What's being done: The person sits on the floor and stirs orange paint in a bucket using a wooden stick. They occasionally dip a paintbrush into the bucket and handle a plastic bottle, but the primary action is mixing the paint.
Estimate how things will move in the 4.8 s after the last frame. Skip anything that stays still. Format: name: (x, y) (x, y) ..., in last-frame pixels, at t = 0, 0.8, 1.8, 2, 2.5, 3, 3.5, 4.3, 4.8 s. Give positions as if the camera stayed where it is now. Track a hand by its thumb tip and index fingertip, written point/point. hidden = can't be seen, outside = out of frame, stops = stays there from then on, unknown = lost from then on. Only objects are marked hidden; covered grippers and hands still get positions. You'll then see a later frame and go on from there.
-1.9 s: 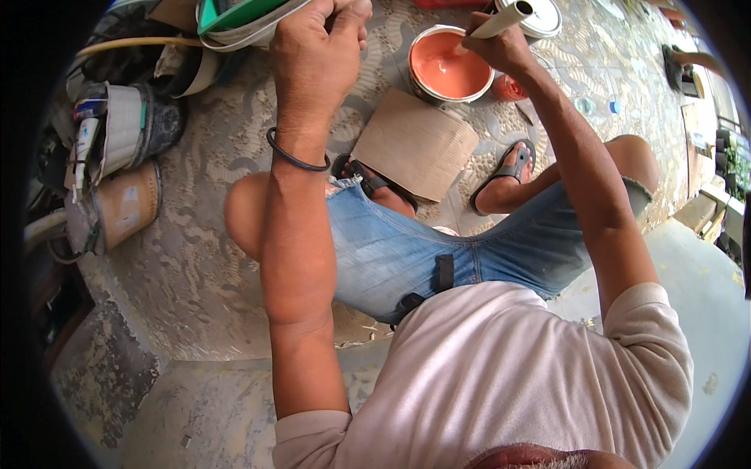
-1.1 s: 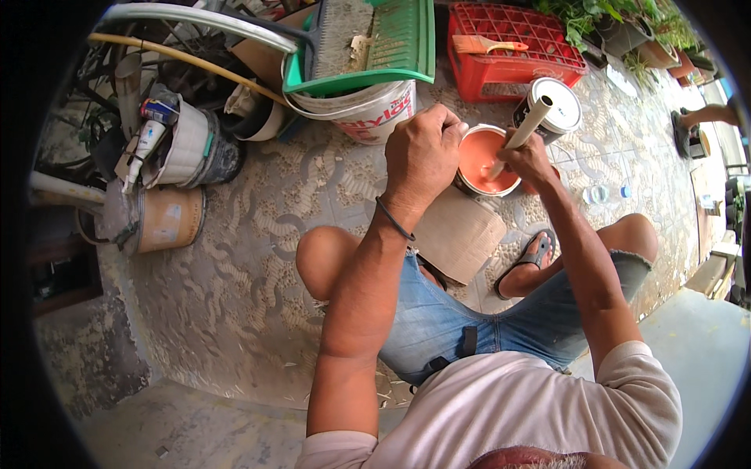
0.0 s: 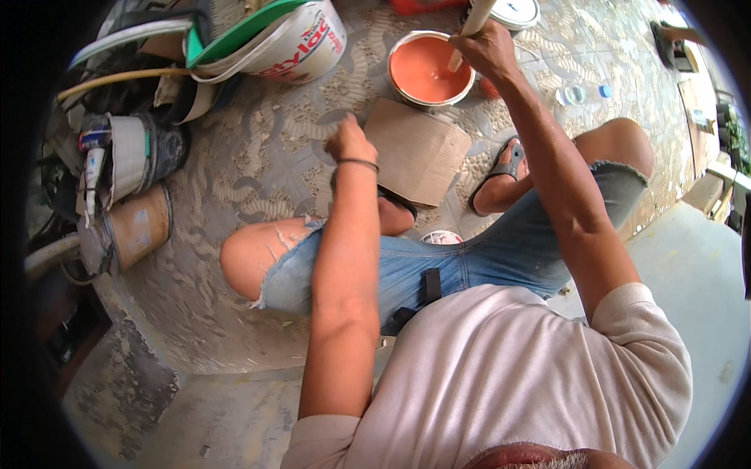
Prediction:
white stirring pipe: (472, 26) (473, 29) (498, 40) (506, 28) (480, 18) (440, 24) (445, 33) (420, 32) (411, 37)
open bucket of orange paint: (431, 70) (431, 70) (428, 70) (446, 63) (439, 69) (428, 74) (426, 61) (394, 87) (396, 92)
brown cardboard sheet: (417, 152) (377, 135) (402, 142) (402, 142) (402, 142) (402, 142) (383, 132) (417, 116) (417, 120)
left hand: (345, 115)/(347, 123) (339, 142)/(324, 151) (434, 28)/(426, 37) (446, 37)/(445, 33) (453, 46)/(467, 36) (445, 30)/outside (374, 154)/(369, 163) (423, 148)/(428, 150) (355, 140)/(350, 145)
right hand: (450, 38)/(460, 36) (451, 40)/(460, 45) (464, 48)/(470, 55) (478, 40)/(486, 41) (451, 42)/(455, 40) (421, 34)/(424, 36) (435, 7)/(440, 15) (395, 48)/(409, 56) (387, 63)/(397, 70)

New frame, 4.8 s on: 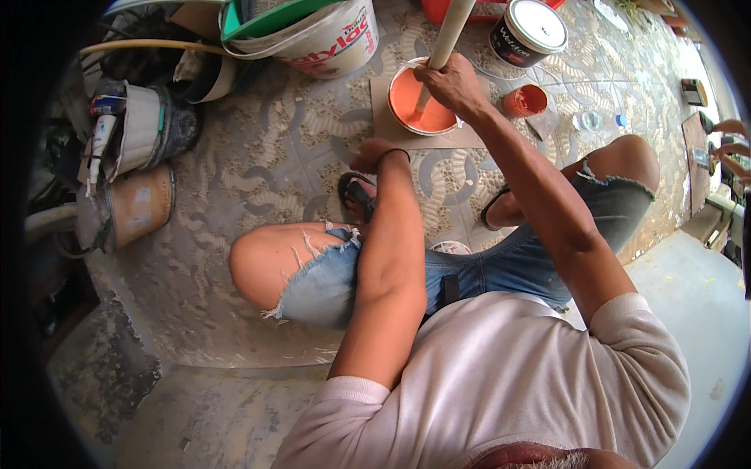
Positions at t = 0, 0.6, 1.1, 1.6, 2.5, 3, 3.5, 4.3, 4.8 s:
white stirring pipe: (444, 47) (472, 73) (455, 71) (463, 70) (436, 50) (443, 38) (460, 47) (410, 60) (427, 68)
left hand: (368, 145)/(363, 149) (438, 64)/(437, 51) outside outside (375, 5)/outside (377, 12)/outside (401, 13)/outside (397, 14)/outside (428, 19)/outside
right hand: (418, 69)/(426, 77) (441, 89)/(447, 82) (437, 86)/(436, 73) (424, 93)/(428, 85) (434, 91)/(438, 80) (438, 78)/(445, 71) (443, 77)/(448, 75) (410, 85)/(413, 78) (413, 89)/(419, 85)

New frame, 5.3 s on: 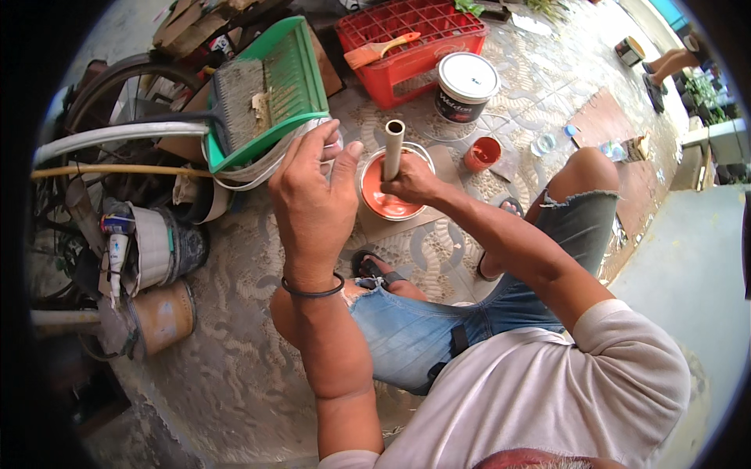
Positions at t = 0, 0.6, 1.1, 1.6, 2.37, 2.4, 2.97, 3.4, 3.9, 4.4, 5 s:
white stirring pipe: (392, 157) (385, 161) (374, 164) (325, 170) (316, 170) (317, 168) (325, 155) stops
black paint bucket with white lid: (466, 87) (466, 87) (466, 87) (466, 87) (464, 87) (464, 85) (467, 83) (476, 71) (485, 106) (309, 280) (290, 265)
left hand: (355, 147)/(337, 126) (357, 144)/(337, 124) (372, 161)/(356, 148) (323, 156)/(317, 155) (328, 158)/(316, 159) (329, 158)/(316, 159) (349, 163)/(321, 174) (426, 159)/(407, 149) (156, 266)/(193, 239) (150, 396)/(159, 373) (149, 340)/(164, 321)
right hand: (384, 185)/(389, 180) (380, 181)/(384, 176) (380, 194)/(382, 185) (488, 60)/(495, 66) (482, 61)/(484, 66) (483, 60)/(485, 64) (460, 55)/(466, 60) (470, 39)/(478, 45) (489, 12)/outside (274, 275)/(271, 242) (273, 282)/(272, 275)

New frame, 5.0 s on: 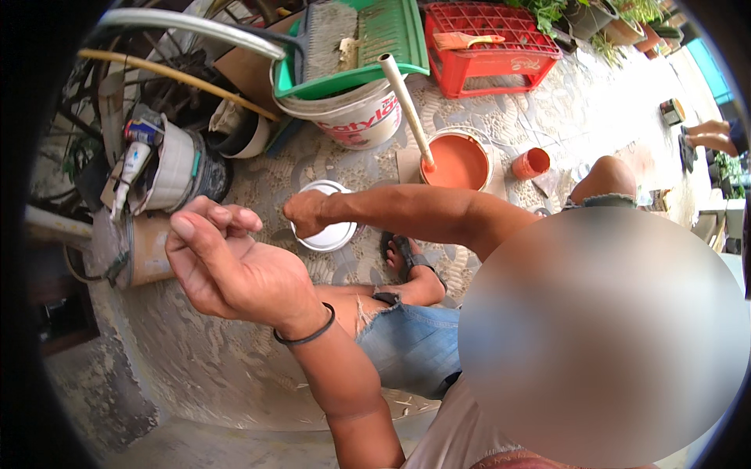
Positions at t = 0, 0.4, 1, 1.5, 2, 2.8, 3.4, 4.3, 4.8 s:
black paint bucket with white lid: (324, 217) (344, 201) stops
red plastic crate: (488, 49) (488, 49) (488, 49) (526, 52) (579, 77) (584, 83) (599, 79) (610, 81) (610, 81)
orange-stained paintbrush: (466, 41) (466, 41) (466, 41) (466, 41) (466, 41) (587, 75) (649, 154) (632, 236) (531, 153)
left hand: (170, 218)/(199, 204) (431, 109)/(396, 100) (465, 61)/(430, 73) (492, 71)/(468, 73) (573, 110)/(549, 89) (569, 114)/(559, 102) (597, 79)/(578, 71) (565, 144)/(568, 144) (598, 157)/(596, 161)
right hand: (302, 229)/(302, 222) (345, 227)/(331, 216) (555, 47)/(550, 59) (571, 64)/(564, 69) (627, 100)/(621, 103) (604, 87)/(597, 76) (641, 168)/(638, 167) (621, 238)/(619, 237) (586, 167)/(598, 155)

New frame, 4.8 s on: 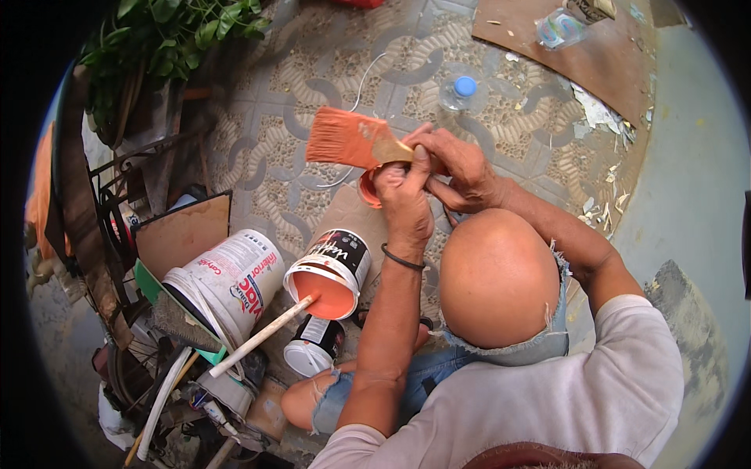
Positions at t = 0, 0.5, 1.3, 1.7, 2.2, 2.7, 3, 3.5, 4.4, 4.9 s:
red plastic crate: (358, 2) (358, 2) (358, 2) (358, 2) (358, 2) (358, 2) (358, 2) outside outside outside
orange-stained paintbrush: (378, 145) (322, 184) (339, 176) (327, 158) (335, 188) (328, 194) (324, 189) (321, 214) (303, 144) (412, 71)
clear water bottle with blue cap: (459, 96) (464, 93) (526, 214) (519, 201) (519, 201) (519, 201) (519, 201) (519, 201) (519, 201) hidden
brown plywood board: (563, 47) (563, 47) (563, 47) (563, 47) (574, 45) (557, 47) (516, 53) (475, 28) (513, 65) (514, 55)
left hand: (422, 141)/(430, 131) (351, 204)/(352, 203) (388, 190)/(390, 189) (389, 160)/(388, 152) (381, 187)/(378, 179) (376, 192)/(374, 183) (366, 190)/(366, 180) (336, 207)/(334, 196) (352, 139)/(346, 124) (430, 97)/(439, 87)
right hand: (417, 178)/(416, 145) (447, 107)/(466, 75) (519, 228)/(532, 200) (503, 81)/(501, 66) (473, 41)/(472, 37) (458, 84)/(460, 74) (410, 115)/(411, 106) (351, 10)/outside (613, 115)/(617, 127) (600, 117)/(612, 119)

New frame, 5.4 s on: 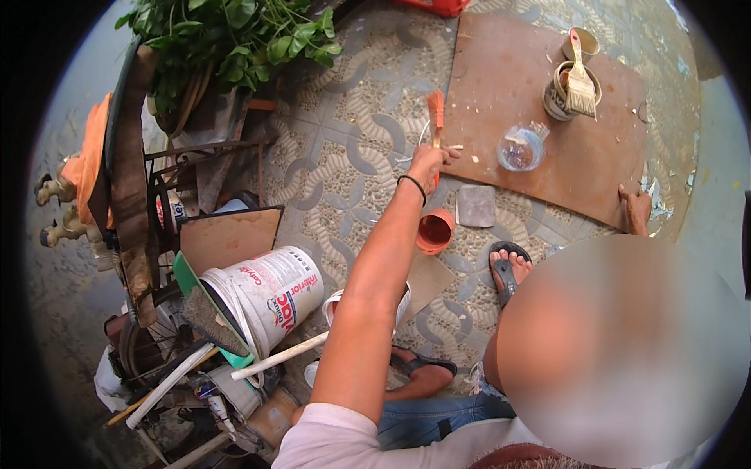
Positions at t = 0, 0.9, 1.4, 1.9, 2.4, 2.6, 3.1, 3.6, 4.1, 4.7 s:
orange-stained paintbrush: (437, 129) (342, 154) (301, 177) (281, 176) (263, 216) (252, 289) (278, 366) (274, 373) (271, 378) (263, 385)
brown plywood board: (546, 117) (449, 117) (390, 134) (364, 141) (367, 153) (360, 159) stops
cut clear plastic bottle with label: (521, 148) (521, 148) (521, 148) (521, 148) (521, 148) (521, 148) (332, 164) (311, 158) (299, 179) (416, 142)
left hand: (447, 160)/(458, 156) (355, 179)/(364, 173) (313, 195)/(316, 191) (302, 194)/(309, 186) (296, 225)/(297, 215) (295, 306)/(293, 297) (329, 383)/(324, 382) (325, 385)/(324, 392) (326, 389)/(319, 393) (313, 391)/(311, 393)
right hand: (622, 188)/(633, 189) (548, 164)/(560, 161) (483, 167)/(500, 171) (443, 180)/(463, 177) (433, 208)/(449, 201) (387, 185)/(406, 175) (344, 179)/(355, 158) (319, 172)/(343, 145) (312, 175)/(317, 163) (432, 171)/(416, 166)

